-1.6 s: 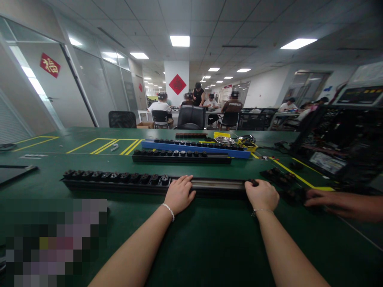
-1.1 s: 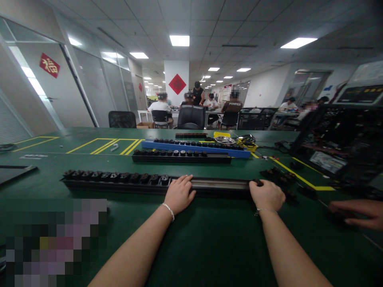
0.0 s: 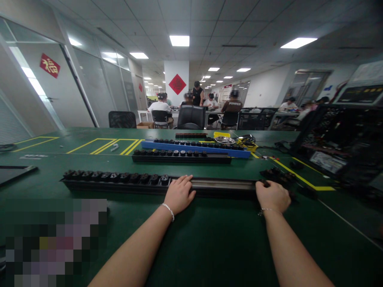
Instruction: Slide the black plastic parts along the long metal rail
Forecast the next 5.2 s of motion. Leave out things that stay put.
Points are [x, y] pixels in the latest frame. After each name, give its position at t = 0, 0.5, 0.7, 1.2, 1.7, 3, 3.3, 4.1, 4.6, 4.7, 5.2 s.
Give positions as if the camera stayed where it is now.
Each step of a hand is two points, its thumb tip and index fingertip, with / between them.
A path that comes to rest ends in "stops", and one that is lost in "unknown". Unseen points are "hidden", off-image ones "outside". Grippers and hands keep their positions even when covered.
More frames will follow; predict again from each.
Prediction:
black plastic part: [266, 185] [270, 186] [272, 186] [275, 186] [278, 187] [290, 189] [293, 190] [293, 193] [296, 195] stops
right hand: [262, 183]/[266, 183] [265, 183]/[269, 183] [267, 183]/[270, 182] [270, 183]/[272, 183] [274, 184]/[276, 183] [282, 186]/[290, 186] [290, 190]/[290, 186] [284, 189]/[290, 190] [234, 181]/[230, 177] stops

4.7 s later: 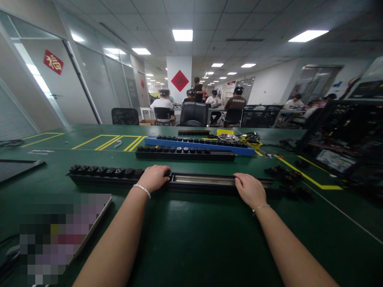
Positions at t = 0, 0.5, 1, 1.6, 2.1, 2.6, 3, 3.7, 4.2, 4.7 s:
black plastic part: [168, 175] [172, 175] [176, 175] [179, 175] [182, 176] [183, 176] [185, 176] [187, 176] stops
left hand: [167, 178]/[170, 171] [172, 178]/[174, 172] [175, 177]/[178, 173] [178, 178]/[181, 173] [180, 178]/[182, 172] [182, 179]/[184, 171] [184, 179]/[185, 171] [187, 179]/[187, 172] stops

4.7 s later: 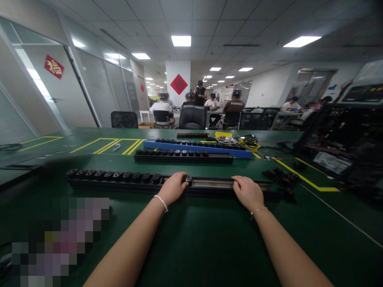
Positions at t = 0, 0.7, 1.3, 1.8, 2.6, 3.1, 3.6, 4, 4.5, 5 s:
black plastic part: [188, 179] [190, 180] [193, 181] [196, 181] [199, 182] [201, 182] [203, 182] [206, 183] [208, 182] [213, 183]
left hand: [187, 182]/[187, 175] [187, 183]/[188, 175] [190, 184]/[191, 176] [190, 185]/[192, 180] [189, 188]/[194, 182] [190, 189]/[197, 182] [190, 189]/[197, 182] [190, 191]/[198, 184] stops

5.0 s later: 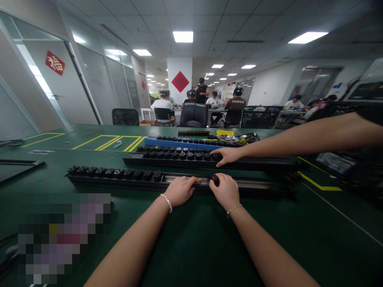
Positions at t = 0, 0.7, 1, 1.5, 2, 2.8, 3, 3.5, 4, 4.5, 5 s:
black plastic part: [214, 180] [217, 181] [220, 181] [223, 181] [228, 181] [232, 181] [233, 181] [237, 181] [244, 181] [248, 181] [251, 181]
right hand: [213, 181]/[214, 178] [215, 181]/[216, 177] [218, 180]/[219, 177] [221, 181]/[222, 178] [225, 181]/[225, 179] [230, 181]/[230, 179] [231, 181]/[231, 179] [235, 181]/[235, 179] [242, 181]/[242, 180] [245, 181]/[245, 180] [249, 181]/[249, 180]

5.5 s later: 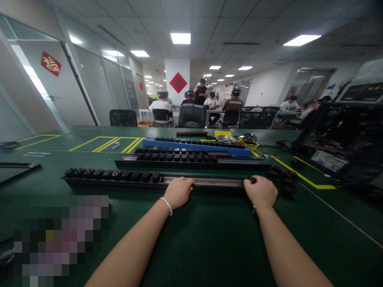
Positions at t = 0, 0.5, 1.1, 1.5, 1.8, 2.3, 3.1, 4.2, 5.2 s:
black plastic part: [253, 181] [257, 182] [262, 182] [265, 182] [267, 182] [271, 183] [277, 184] [286, 185] [295, 187]
right hand: [250, 181]/[250, 180] [254, 181]/[255, 180] [260, 181]/[261, 180] [261, 181]/[263, 179] [263, 181]/[265, 179] [267, 182]/[270, 179] [270, 182]/[275, 180] [276, 183]/[283, 182] [286, 188]/[293, 185]

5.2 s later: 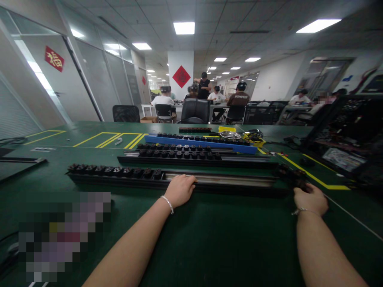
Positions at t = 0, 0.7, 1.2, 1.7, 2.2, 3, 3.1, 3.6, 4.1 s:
black plastic part: [304, 187] [325, 204] stops
black plastic part: [158, 175] [154, 174] [159, 173] [162, 173] [167, 175] [173, 175] [175, 174] [177, 174] [180, 174]
left hand: [193, 186]/[195, 183] [161, 169]/[154, 162] [160, 176]/[157, 171] [163, 177]/[160, 172] [169, 177]/[166, 172] [175, 178]/[171, 172] [176, 178]/[172, 172] [179, 178]/[176, 173] [181, 177]/[178, 174]
right hand: [294, 188]/[302, 185] [286, 179]/[284, 173] [273, 180]/[268, 178] stops

